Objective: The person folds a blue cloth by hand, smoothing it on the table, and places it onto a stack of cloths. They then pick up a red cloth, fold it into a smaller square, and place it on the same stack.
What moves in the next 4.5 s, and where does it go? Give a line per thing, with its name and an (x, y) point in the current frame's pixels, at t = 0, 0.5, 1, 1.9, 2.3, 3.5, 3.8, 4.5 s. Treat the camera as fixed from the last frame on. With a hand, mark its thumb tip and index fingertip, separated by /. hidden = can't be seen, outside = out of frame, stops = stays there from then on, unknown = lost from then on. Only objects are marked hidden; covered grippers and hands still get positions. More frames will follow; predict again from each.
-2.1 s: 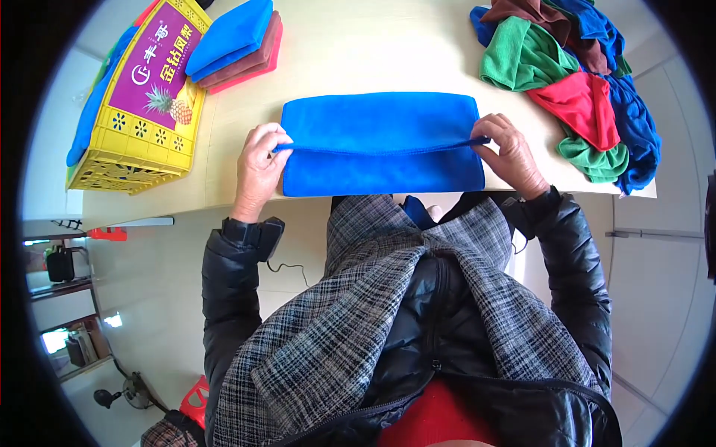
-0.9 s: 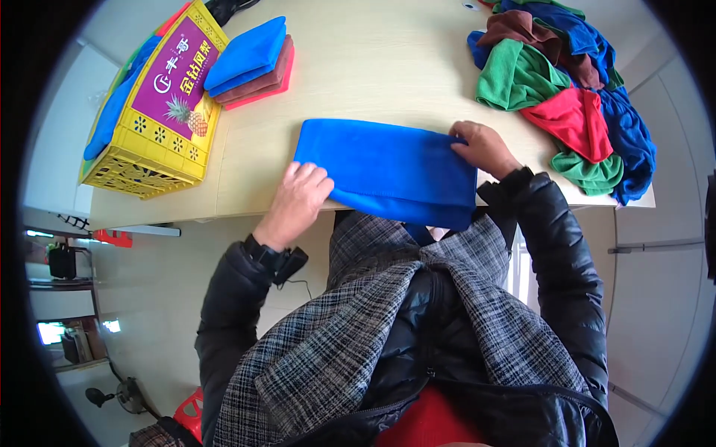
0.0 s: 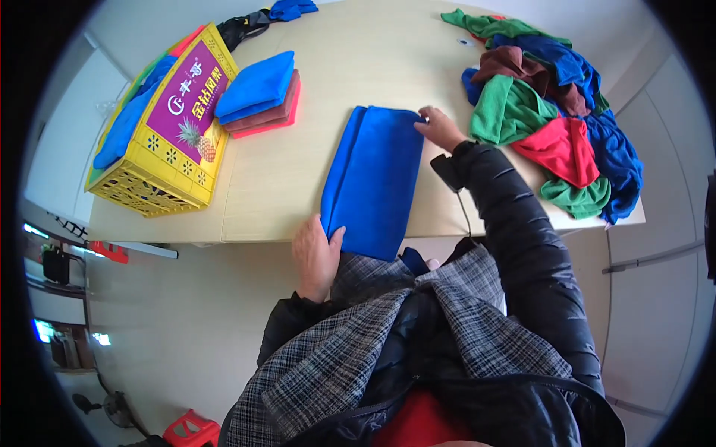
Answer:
blue cloth: (373, 181) (351, 165) (368, 173) (369, 178) (367, 180) (371, 186) stops
left hand: (336, 229)/(318, 218) (287, 175)/(283, 166) (344, 215)/(336, 185) (302, 176)/(296, 170) (300, 190)/(288, 174) (294, 198)/(281, 184) (304, 195)/(293, 177) (328, 187)/(310, 164)
right hand: (416, 127)/(419, 115) (415, 129)/(418, 114) (448, 178)/(449, 166) (433, 149)/(441, 150) (439, 164)/(448, 158) (448, 173)/(454, 172) (408, 178)/(412, 162) (404, 167)/(414, 141)

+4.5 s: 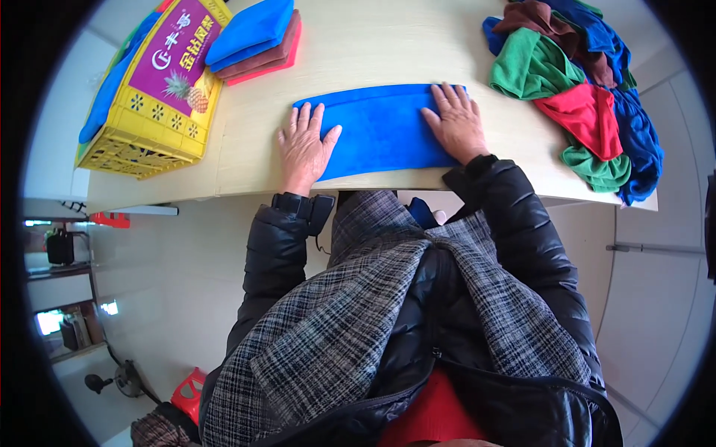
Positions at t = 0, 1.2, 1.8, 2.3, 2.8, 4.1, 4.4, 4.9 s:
left hand: (337, 129)/(317, 104) (320, 115)/(302, 98) (365, 125)/(351, 99) (313, 117)/(305, 100) (312, 109)/(305, 101) (318, 162)/(296, 136) (312, 166)/(286, 143) (356, 129)/(332, 100)
right hand: (424, 112)/(435, 85) (451, 107)/(459, 85) (405, 126)/(406, 98) (460, 113)/(463, 89) (449, 107)/(447, 87) (323, 132)/(314, 107) unknown

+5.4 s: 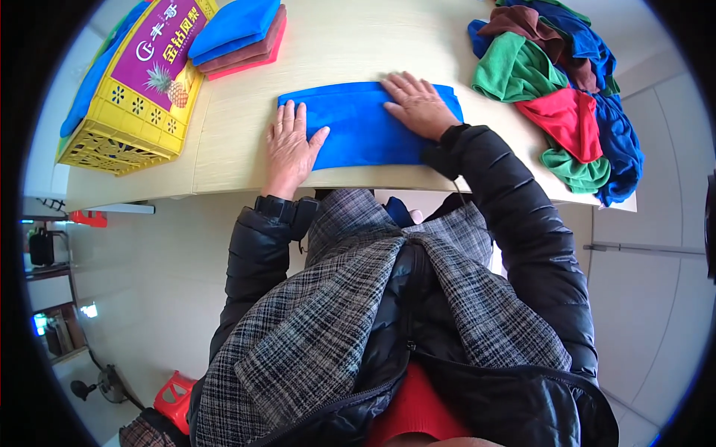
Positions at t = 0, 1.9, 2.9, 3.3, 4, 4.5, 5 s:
blue cloth: (369, 124) (363, 118) (411, 121) stops
left hand: (326, 130)/(298, 104) (289, 89)/(296, 86) (439, 101)/(423, 106) (393, 132)/(391, 109) (405, 147)/(393, 108) stops
right hand: (385, 107)/(383, 80) (363, 119)/(375, 92) (383, 199)/(381, 166) (392, 211)/(384, 181) (410, 126)/(411, 98) (418, 135)/(419, 105) (415, 138)/(413, 108)

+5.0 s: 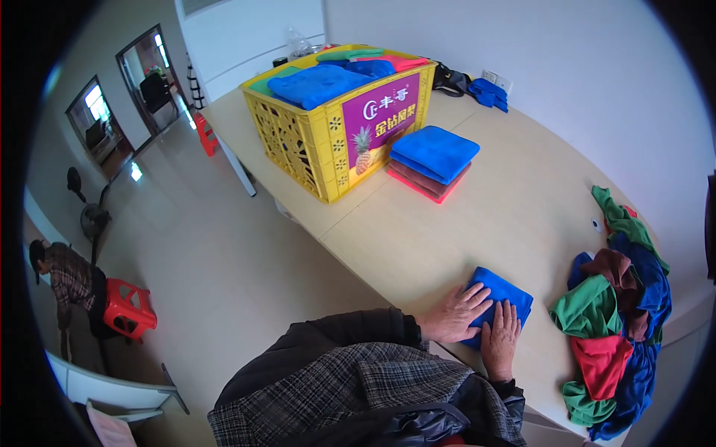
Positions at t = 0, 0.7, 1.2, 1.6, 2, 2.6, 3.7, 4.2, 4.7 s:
right hand: (488, 326)/(501, 304) (491, 332)/(498, 310) (492, 330)/(498, 310) (492, 334)/(498, 313) (492, 329)/(499, 309) (488, 327)/(497, 306) (517, 357)/(528, 341) (509, 334)/(518, 320) (479, 314)/(506, 300)

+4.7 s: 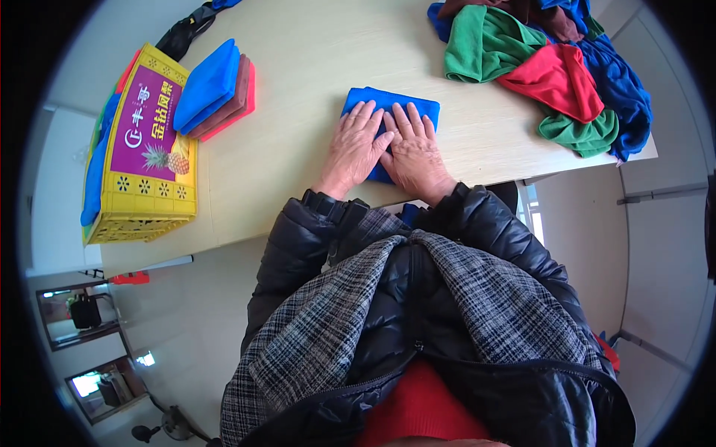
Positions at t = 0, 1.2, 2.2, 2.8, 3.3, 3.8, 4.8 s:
left hand: (390, 135)/(378, 108) (395, 113)/(386, 87) (356, 139)/(345, 116) (344, 166)/(337, 150) (397, 130)/(374, 102) (380, 130)/(348, 104) (397, 144)/(368, 112)
right hand: (380, 148)/(389, 112) (388, 128)/(398, 98) (397, 146)/(400, 117) (426, 127)/(433, 102) (387, 137)/(386, 108) (392, 134)/(391, 103) (418, 134)/(429, 105)

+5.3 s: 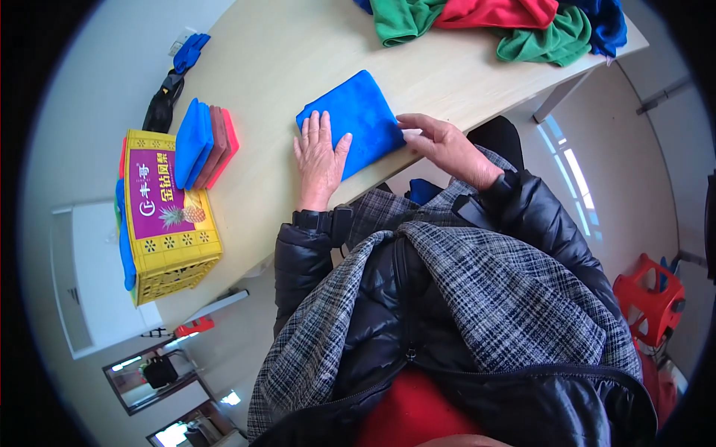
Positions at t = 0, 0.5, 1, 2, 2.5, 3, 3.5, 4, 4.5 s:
left hand: (349, 136)/(321, 114) (372, 112)/(360, 85) (374, 114)/(361, 87) outside (279, 175)/(275, 152) (390, 142)/(360, 117) (383, 155)/(350, 125) (378, 171)/(353, 135) (349, 167)/(337, 135)
right hand: (406, 139)/(399, 115) (396, 117)/(387, 106) (393, 140)/(386, 112) (342, 121)/(330, 95) (368, 112)/(355, 89) (370, 106)/(358, 82) (366, 110)/(356, 86) (367, 118)/(355, 92) (362, 126)/(356, 97)

